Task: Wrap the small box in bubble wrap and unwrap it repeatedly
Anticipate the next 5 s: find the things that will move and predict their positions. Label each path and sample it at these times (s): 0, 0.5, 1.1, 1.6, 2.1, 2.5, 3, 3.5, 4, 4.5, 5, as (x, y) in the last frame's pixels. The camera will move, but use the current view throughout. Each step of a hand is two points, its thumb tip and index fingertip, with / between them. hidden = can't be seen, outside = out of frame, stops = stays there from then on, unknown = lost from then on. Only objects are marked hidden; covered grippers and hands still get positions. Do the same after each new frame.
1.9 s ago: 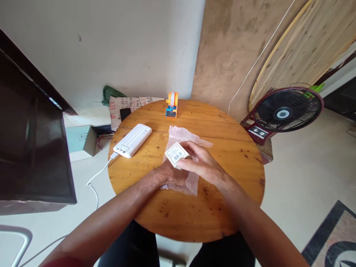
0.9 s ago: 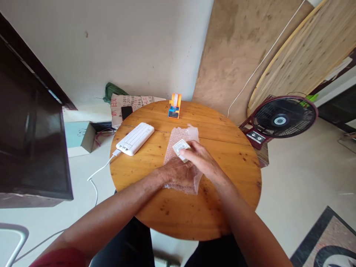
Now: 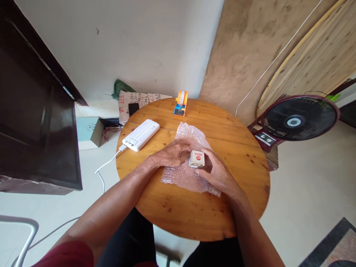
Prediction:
bubble wrap sheet: (190, 163) (190, 163) (189, 162) (189, 163) (191, 164) (191, 164) (190, 164) (198, 151) stops
left hand: (182, 158)/(193, 154) (184, 158)/(194, 155) (183, 160)/(197, 148) (183, 160)/(199, 148) (193, 161)/(204, 152) (191, 161)/(205, 153) (193, 162)/(200, 154) (194, 160)/(197, 148) (201, 152)/(189, 152) (202, 153)/(190, 153) (202, 153)/(195, 149)
right hand: (199, 169)/(199, 150) (199, 168)/(199, 156) (200, 164)/(200, 149) (200, 163)/(203, 147) (212, 155)/(208, 146) (207, 164)/(208, 166) (205, 186)/(202, 184) (214, 159)/(208, 163) (207, 153)/(208, 159) (208, 153)/(211, 159) (212, 156)/(206, 152)

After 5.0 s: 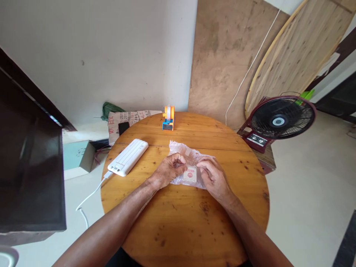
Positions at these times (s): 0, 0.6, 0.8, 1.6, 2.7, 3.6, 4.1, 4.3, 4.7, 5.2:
bubble wrap sheet: (190, 166) (184, 166) (183, 164) (187, 163) (198, 161) (195, 165) (192, 162) (190, 162) (191, 162) (193, 163)
left hand: (191, 168)/(184, 165) (171, 168)/(173, 161) (171, 168)/(164, 159) (172, 172)/(170, 174) (188, 177)/(192, 180) (188, 184)/(199, 178) (188, 185)/(199, 179) (187, 185)/(197, 185) (184, 180)/(191, 168) (189, 178)/(193, 179)
right hand: (202, 170)/(195, 166) (192, 178)/(189, 177) (192, 177)/(189, 177) (194, 178)/(183, 172) (197, 179)/(192, 158) (204, 174)/(211, 158) (196, 166)/(203, 157) (197, 165)/(201, 157) (199, 170)/(201, 159) (194, 184)/(200, 163)

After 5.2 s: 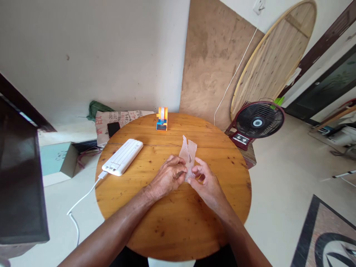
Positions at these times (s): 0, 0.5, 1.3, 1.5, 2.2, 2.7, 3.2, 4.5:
left hand: (185, 173)/(188, 173) (184, 174)/(190, 177) (184, 174)/(190, 162) (185, 177)/(192, 162) (188, 174)/(190, 170) stops
right hand: (190, 178)/(194, 159) (191, 171)/(194, 160) (191, 176)/(185, 164) (192, 178)/(187, 166) (196, 179)/(194, 160) (196, 153)/(196, 159) (200, 151)/(200, 155) (200, 139)/(199, 139)

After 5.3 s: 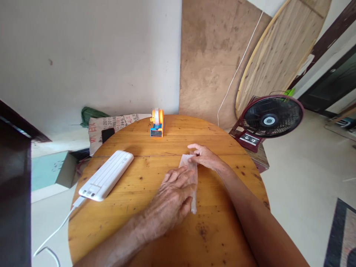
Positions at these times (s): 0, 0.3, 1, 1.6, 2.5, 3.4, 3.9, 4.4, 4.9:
small white box with red logo: hidden hidden hidden hidden hidden (181, 206) (186, 188) (183, 184) (182, 182)
bubble wrap sheet: (190, 179) (189, 179) (188, 176) (187, 182) (183, 201) (181, 206) (186, 185) (183, 182) (181, 183)
left hand: (186, 198)/(199, 187) (187, 197)/(196, 189) (186, 198)/(194, 188) (185, 192)/(186, 182) (181, 201)/(185, 196) (177, 209)/(188, 188) (191, 174)/(190, 179) (187, 188)/(186, 174) (187, 180)/(183, 170)
right hand: (188, 161)/(187, 148) (189, 159)/(186, 148) (190, 154)/(185, 146) (190, 163)/(184, 150) (191, 206)/(183, 184) (194, 214)/(183, 200) (191, 169)/(191, 157) (188, 168)/(189, 153) (188, 174)/(190, 153)

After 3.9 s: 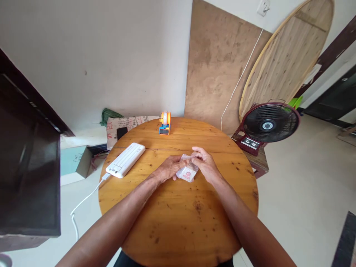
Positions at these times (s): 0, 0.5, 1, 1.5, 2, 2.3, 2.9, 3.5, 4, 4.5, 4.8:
small white box with red logo: (187, 172) (185, 170) (184, 167) (184, 166) (184, 167) (184, 166) (186, 170) (185, 169) (180, 163) stops
bubble wrap sheet: (187, 170) (185, 168) (184, 168) (183, 166) (184, 168) (184, 167) (185, 170) (184, 169) (180, 164) stops
left hand: (191, 160)/(191, 166) (188, 172)/(188, 162) (188, 163)/(185, 158) (187, 161)/(188, 156) (187, 162)/(188, 157) (186, 162)/(186, 157) (190, 166)/(188, 160) (188, 161)/(188, 159) (181, 151)/(185, 158) (182, 153)/(183, 153) (183, 155)/(186, 154)
right hand: (192, 158)/(192, 149) (189, 158)/(191, 146) (189, 160)/(191, 146) (187, 164)/(191, 146) (187, 164)/(190, 147) (192, 159)/(195, 145) (193, 158)/(194, 147) (192, 161)/(191, 155) (186, 167)/(180, 155) (190, 166)/(188, 153) (185, 171)/(187, 148)

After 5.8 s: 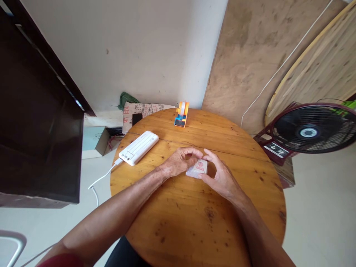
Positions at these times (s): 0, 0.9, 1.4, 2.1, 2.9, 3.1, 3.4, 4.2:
left hand: (202, 160)/(204, 159) (197, 162)/(204, 155) (198, 166)/(203, 158) (200, 167)/(204, 160) (194, 159)/(194, 157) (198, 162)/(196, 160) (199, 166)/(198, 158) (197, 164)/(196, 160)
right hand: (202, 174)/(204, 150) (201, 176)/(206, 149) (201, 175)/(202, 151) (204, 171)/(203, 153) (215, 164)/(211, 158) (208, 174)/(206, 156) (204, 178)/(201, 157) (205, 166)/(202, 165)

